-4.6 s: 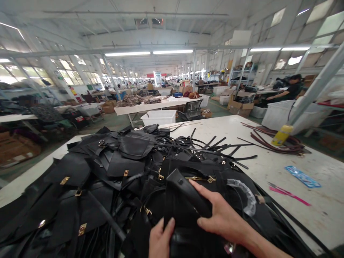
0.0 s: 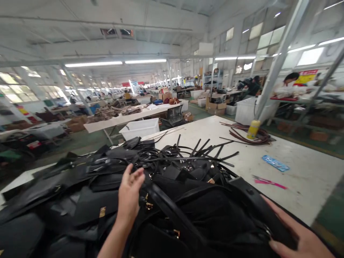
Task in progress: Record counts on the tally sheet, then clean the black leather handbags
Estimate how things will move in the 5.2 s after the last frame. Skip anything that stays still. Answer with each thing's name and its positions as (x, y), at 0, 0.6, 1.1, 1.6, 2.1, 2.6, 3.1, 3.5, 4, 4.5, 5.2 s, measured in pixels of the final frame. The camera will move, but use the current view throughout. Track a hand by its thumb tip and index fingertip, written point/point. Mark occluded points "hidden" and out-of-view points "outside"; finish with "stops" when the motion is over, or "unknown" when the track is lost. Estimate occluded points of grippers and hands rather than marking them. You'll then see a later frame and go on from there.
black handheld nozzle with hose: (261, 211) (271, 248) (300, 239) (253, 221) (226, 195) (236, 196) (237, 217) (238, 196) (245, 199) (228, 180) (222, 184)
black leather handbag panel with gold zipper: (199, 222) (203, 252) (203, 243) (205, 236) (207, 237) (207, 215) (187, 201) (186, 198) (192, 188) (190, 188) (184, 191)
left hand: (142, 173)/(131, 165) outside/(204, 243) (174, 189)/(168, 196) (167, 199)/(162, 208) (171, 202)/(167, 212) (162, 184)/(157, 195) (153, 183)/(151, 194) (149, 187)/(146, 200) (159, 176)/(157, 187) (167, 188)/(162, 185) (157, 214)/(155, 203)
right hand: (269, 233)/(265, 199) outside/(270, 233) outside/(302, 224) outside/(248, 205) (243, 224)/(223, 183) (253, 225)/(232, 183) (256, 254)/(231, 204) (252, 226)/(236, 186) (261, 229)/(244, 186) (236, 192)/(219, 169) (238, 207)/(219, 173)

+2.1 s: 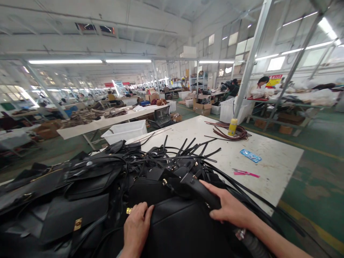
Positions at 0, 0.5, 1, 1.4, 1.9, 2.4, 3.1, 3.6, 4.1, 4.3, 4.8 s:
black handheld nozzle with hose: (202, 191) (209, 190) (211, 209) (212, 190) (217, 192) (205, 176) (197, 180) (184, 197) (161, 228) (145, 225) (147, 237)
black leather handbag panel with gold zipper: (180, 233) (175, 216) (165, 206) (164, 202) (169, 190) (166, 193) (161, 196) (162, 198) (167, 196) (168, 196) (168, 200)
left hand: (151, 205)/(147, 215) (140, 187)/(135, 200) (134, 188)/(131, 200) (128, 193)/(126, 207) (139, 180)/(136, 191) (146, 191)/(143, 188) (134, 219)/(133, 208) (135, 225)/(130, 213) unknown
right hand: (215, 215)/(200, 180) (222, 214)/(207, 179) (225, 240)/(207, 198) (222, 216)/(211, 180) (228, 216)/(217, 179) (211, 186)/(198, 166) (210, 200)/(196, 170) unknown

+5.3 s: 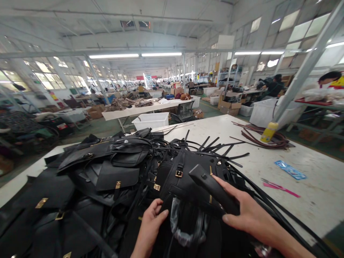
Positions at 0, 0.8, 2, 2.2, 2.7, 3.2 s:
black handheld nozzle with hose: (215, 189) (278, 217) (213, 190) (213, 208) (224, 220) (209, 209)
black leather handbag panel with gold zipper: (191, 192) (158, 116) (171, 184) (171, 185) (170, 186) (168, 185)
left hand: (169, 210)/(167, 204) (159, 175)/(159, 164) (186, 215)/(182, 197) (186, 213)/(182, 197) (182, 212)/(178, 195) (171, 200)/(169, 188)
right hand: (227, 218)/(214, 177) (287, 248)/(274, 202) (227, 220)/(212, 180) (230, 236)/(206, 193) (246, 250)/(212, 203) (226, 238)/(203, 195)

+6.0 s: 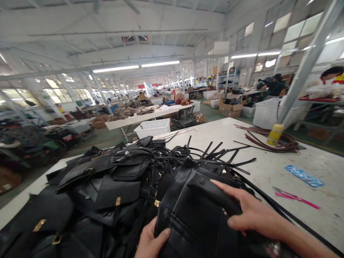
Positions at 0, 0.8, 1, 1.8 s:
black handheld nozzle with hose: (215, 193) (249, 209) (256, 212) (284, 216)
black leather handbag panel with gold zipper: (188, 219) (104, 200) (87, 196) (87, 196)
black leather handbag panel with gold zipper: hidden (187, 236) (187, 236) (201, 236)

